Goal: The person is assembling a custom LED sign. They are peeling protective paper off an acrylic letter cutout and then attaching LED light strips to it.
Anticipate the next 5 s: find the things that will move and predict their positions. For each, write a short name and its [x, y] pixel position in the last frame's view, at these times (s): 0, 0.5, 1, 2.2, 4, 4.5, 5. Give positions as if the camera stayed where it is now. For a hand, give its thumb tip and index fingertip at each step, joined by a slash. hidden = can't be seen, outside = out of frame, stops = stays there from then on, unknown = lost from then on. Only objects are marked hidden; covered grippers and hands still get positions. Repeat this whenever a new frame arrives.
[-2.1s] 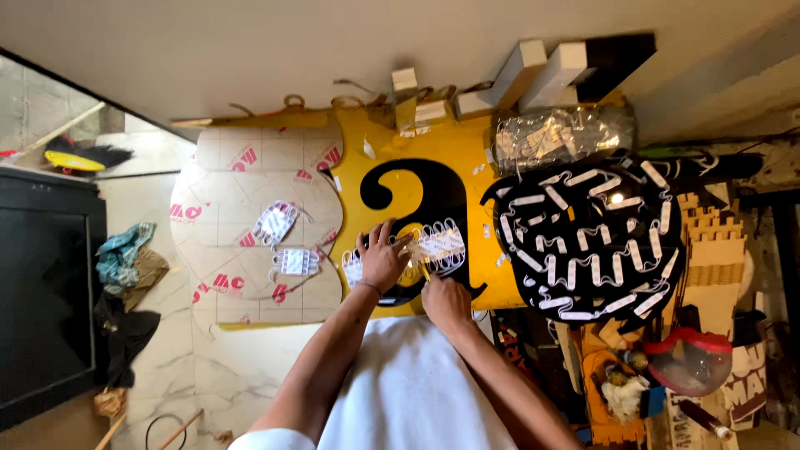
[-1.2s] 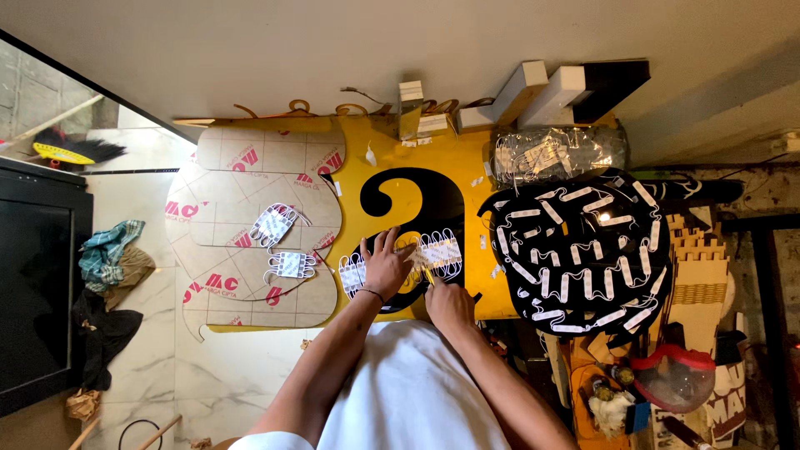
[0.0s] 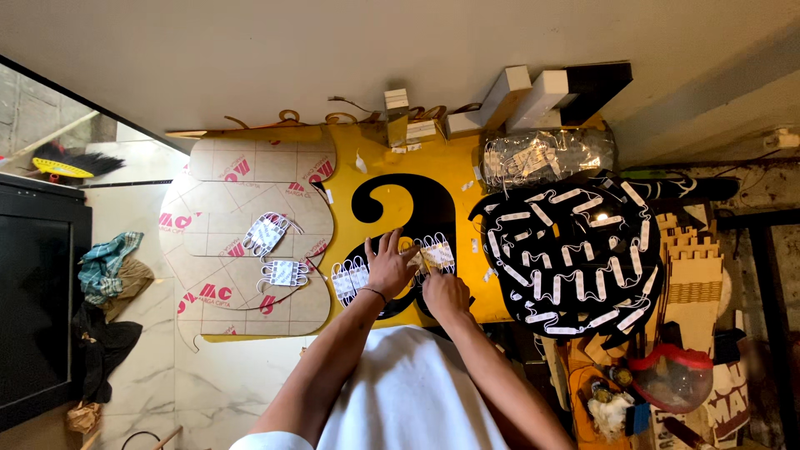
white LED module string: [410, 264] [411, 264] [379, 272] [378, 271] [386, 273] [395, 269] [395, 269]
yellow utility knife: [429, 264] [437, 274] [435, 262] [448, 263] [492, 256] [525, 174] [533, 240]
left hand: [416, 265]/[417, 248] [419, 265]/[419, 246] [424, 266]/[425, 245] [431, 261]/[432, 241] [451, 253]/[456, 246] unknown
right hand: [427, 280]/[431, 277] [436, 288]/[439, 287] [434, 282]/[437, 278] [447, 277]/[452, 275] [481, 270]/[480, 277] [512, 176]/[524, 184] [533, 251]/[535, 247]

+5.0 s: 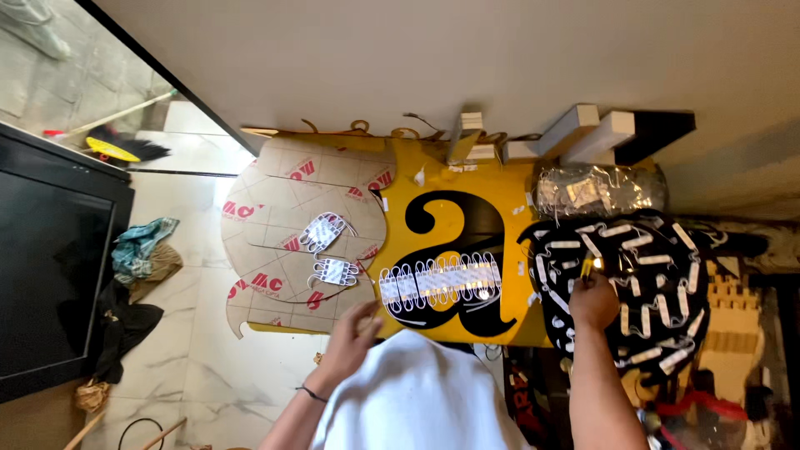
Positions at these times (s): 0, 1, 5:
white LED module string: [440, 283] [433, 283] [264, 273]
yellow utility knife: [586, 267] [577, 294] [577, 294]
left hand: [383, 322]/[384, 304] [400, 292]/[393, 296] [223, 254]/[239, 260]
right hand: [580, 278]/[582, 275] [478, 297]/[473, 299] [720, 301]/[663, 276]

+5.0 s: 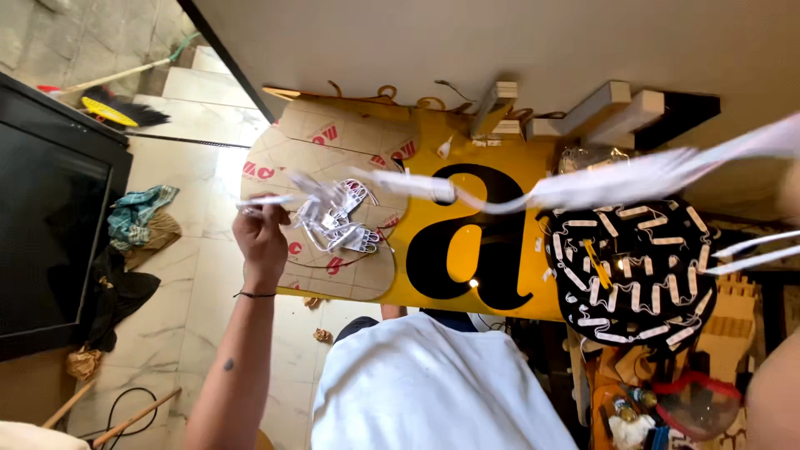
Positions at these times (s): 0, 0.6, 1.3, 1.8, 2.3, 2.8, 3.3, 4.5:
white LED module string: [328, 206] [329, 231] [362, 235] [370, 231] [371, 236] [378, 237] [363, 235] [351, 227]
yellow utility knife: [598, 266] [598, 266] [605, 255] [598, 270] [531, 270] stops
black C-shaped acrylic letter with LEDs: [631, 297] [631, 297] [631, 297] [631, 297] [623, 297] [610, 294] [647, 319] [653, 329]
left hand: [269, 197]/[283, 205] [315, 278]/[328, 241] [404, 273]/[409, 265] [364, 262]/[371, 260] [365, 255]/[370, 252] [383, 244]/[389, 243] [370, 245]/[375, 242] [383, 258]/[385, 256]
right hand: outside/[758, 192] [477, 339]/[467, 323] [587, 275]/[599, 266] [596, 289]/[597, 288] [625, 306]/[645, 323] [631, 314]/[640, 329] [691, 335]/[699, 349] [721, 358]/[733, 309]

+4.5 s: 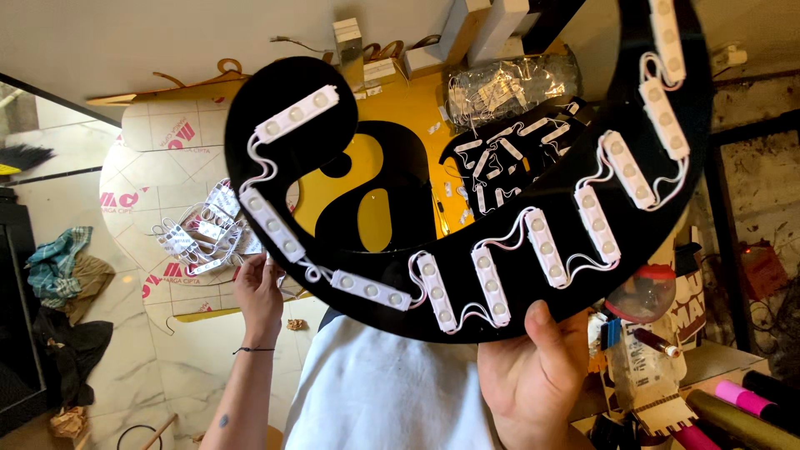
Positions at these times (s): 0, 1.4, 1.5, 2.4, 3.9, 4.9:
white LED module string: [215, 240] [207, 240] [207, 239] [242, 268] stops
black C-shaped acrylic letter with LEDs: [519, 269] [464, 249] [455, 243] [354, 269] [355, 289] [376, 299]
left hand: [270, 258]/[274, 255] [264, 260]/[266, 257] [257, 264]/[253, 254] [248, 306]/[248, 287] [233, 305]/[243, 284] [234, 315]/[239, 287]
right hand: [536, 309]/[562, 241] [468, 279]/[498, 228] [457, 275]/[474, 229] [380, 255]/[359, 223] [404, 272]/[398, 223] [413, 295]/[417, 244]

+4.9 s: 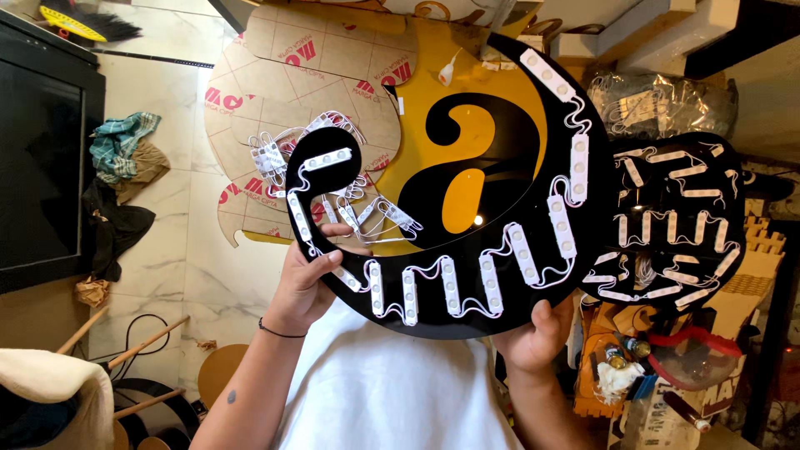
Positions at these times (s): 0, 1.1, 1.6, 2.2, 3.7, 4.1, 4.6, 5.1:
black C-shaped acrylic letter with LEDs: [475, 285] [444, 297] [450, 297] [451, 294] [414, 310] [413, 312] [411, 307] [428, 257]
left hand: [342, 256]/[349, 229] [316, 231]/[325, 202] [315, 231]/[321, 201] [301, 231]/[304, 200] [281, 248]/[276, 196] [281, 246]/[277, 196] [282, 242]/[279, 192] [369, 233]/[363, 222]
right hand: [543, 299]/[559, 248] [477, 353]/[507, 284] [484, 346]/[511, 276] [491, 332]/[515, 272] [538, 253]/[543, 259] [539, 258]/[545, 272] [533, 257]/[539, 268] [561, 237]/[549, 228]

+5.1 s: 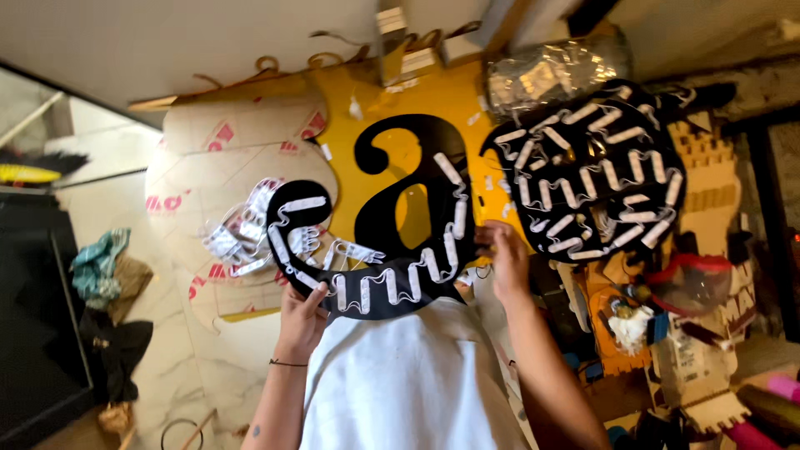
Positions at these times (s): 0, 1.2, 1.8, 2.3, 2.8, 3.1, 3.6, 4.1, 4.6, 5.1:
black C-shaped acrylic letter with LEDs: [390, 285] [448, 240] [476, 209] [439, 213] [419, 233] [427, 223] [427, 209] [420, 208] [416, 215] [411, 223]
black curved acrylic letter with LEDs: [598, 179] [609, 193] [549, 213] [488, 228] [472, 239] [480, 236] [467, 234] [461, 229] [460, 232] [459, 239]
black rounded acrylic letter with LEDs: hidden outside outside [707, 130] [675, 154] [775, 155] outside outside outside outside
left hand: [327, 282]/[318, 275] [404, 233]/[399, 227] [441, 230]/[437, 214] [403, 242]/[398, 227] [390, 260]/[386, 247] [400, 259]/[398, 244] [400, 258]/[398, 244] [396, 261]/[394, 247] [396, 259]/[395, 246] [393, 265]/[389, 252]
right hand: [499, 226]/[486, 222] [608, 215]/[618, 222] [504, 225]/[507, 222] [603, 213]/[609, 206] [579, 199]/[591, 204] [631, 201]/[639, 204] [692, 234]/[706, 238] [697, 228]/[711, 235] [706, 255]/[721, 256] [712, 254]/[726, 263]

